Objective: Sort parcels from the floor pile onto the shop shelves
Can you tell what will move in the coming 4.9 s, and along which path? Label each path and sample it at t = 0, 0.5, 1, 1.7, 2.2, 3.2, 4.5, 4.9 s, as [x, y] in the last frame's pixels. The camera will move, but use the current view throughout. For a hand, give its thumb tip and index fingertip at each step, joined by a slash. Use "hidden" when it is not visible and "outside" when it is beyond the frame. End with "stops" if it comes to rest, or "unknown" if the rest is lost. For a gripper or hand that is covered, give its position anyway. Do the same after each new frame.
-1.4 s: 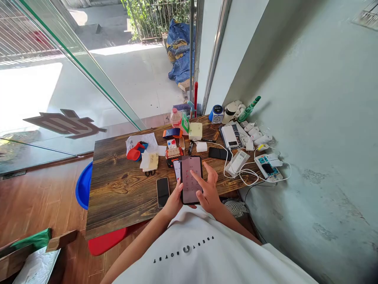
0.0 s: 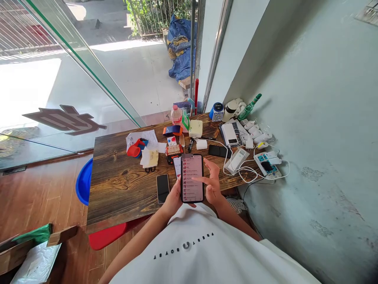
right hand: [209, 187]/[192, 179] [209, 185]/[196, 169] [206, 197]/[192, 190] [208, 189]/[197, 171] [207, 189]/[197, 171] [206, 194]/[191, 185] [192, 193]/[195, 170] [198, 180]/[195, 173]

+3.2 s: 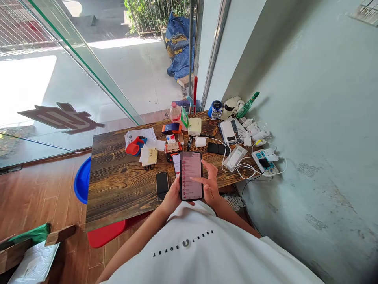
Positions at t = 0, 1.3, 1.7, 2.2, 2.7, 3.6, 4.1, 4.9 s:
right hand: [206, 188]/[191, 180] [191, 188]/[195, 165] [197, 175]/[194, 168] [193, 186]/[194, 169] [196, 175]/[194, 169] [205, 175]/[198, 154] [206, 182]/[193, 164] [194, 165]/[194, 162]

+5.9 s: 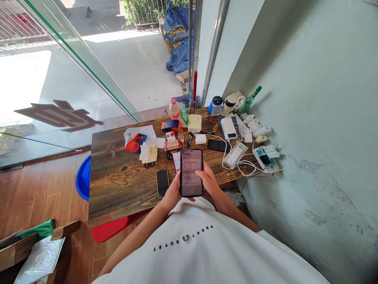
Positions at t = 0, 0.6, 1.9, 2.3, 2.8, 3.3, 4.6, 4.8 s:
left hand: [181, 173]/[189, 166] [182, 174]/[189, 166] [179, 173]/[189, 165] [180, 173]/[189, 166] [180, 172]/[189, 166] [180, 170]/[189, 164] [180, 165]/[189, 160] [182, 165]/[191, 160]
right hand: [196, 170]/[192, 163] [194, 170]/[194, 162] [206, 167]/[193, 167] [206, 169]/[193, 167] [205, 169]/[193, 168] [205, 167]/[193, 166] [205, 174]/[202, 161] [206, 174]/[203, 161]

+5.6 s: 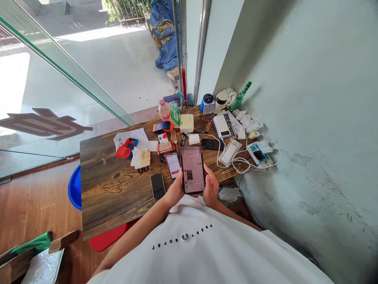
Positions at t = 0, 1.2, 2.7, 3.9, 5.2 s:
black smartphone with pinkish screen: [193, 170] [195, 171] [192, 170] [208, 177] [184, 179]
smartphone in tan case: [158, 187] [158, 187] [158, 187] [158, 187] [124, 220]
left hand: [184, 171]/[190, 164] [188, 190]/[188, 164] [187, 184]/[188, 162] [200, 177]/[208, 169] [119, 220]/[116, 218]
right hand: [208, 177]/[204, 166] [200, 185]/[195, 169] [193, 187]/[203, 166] [208, 178]/[203, 178] unknown

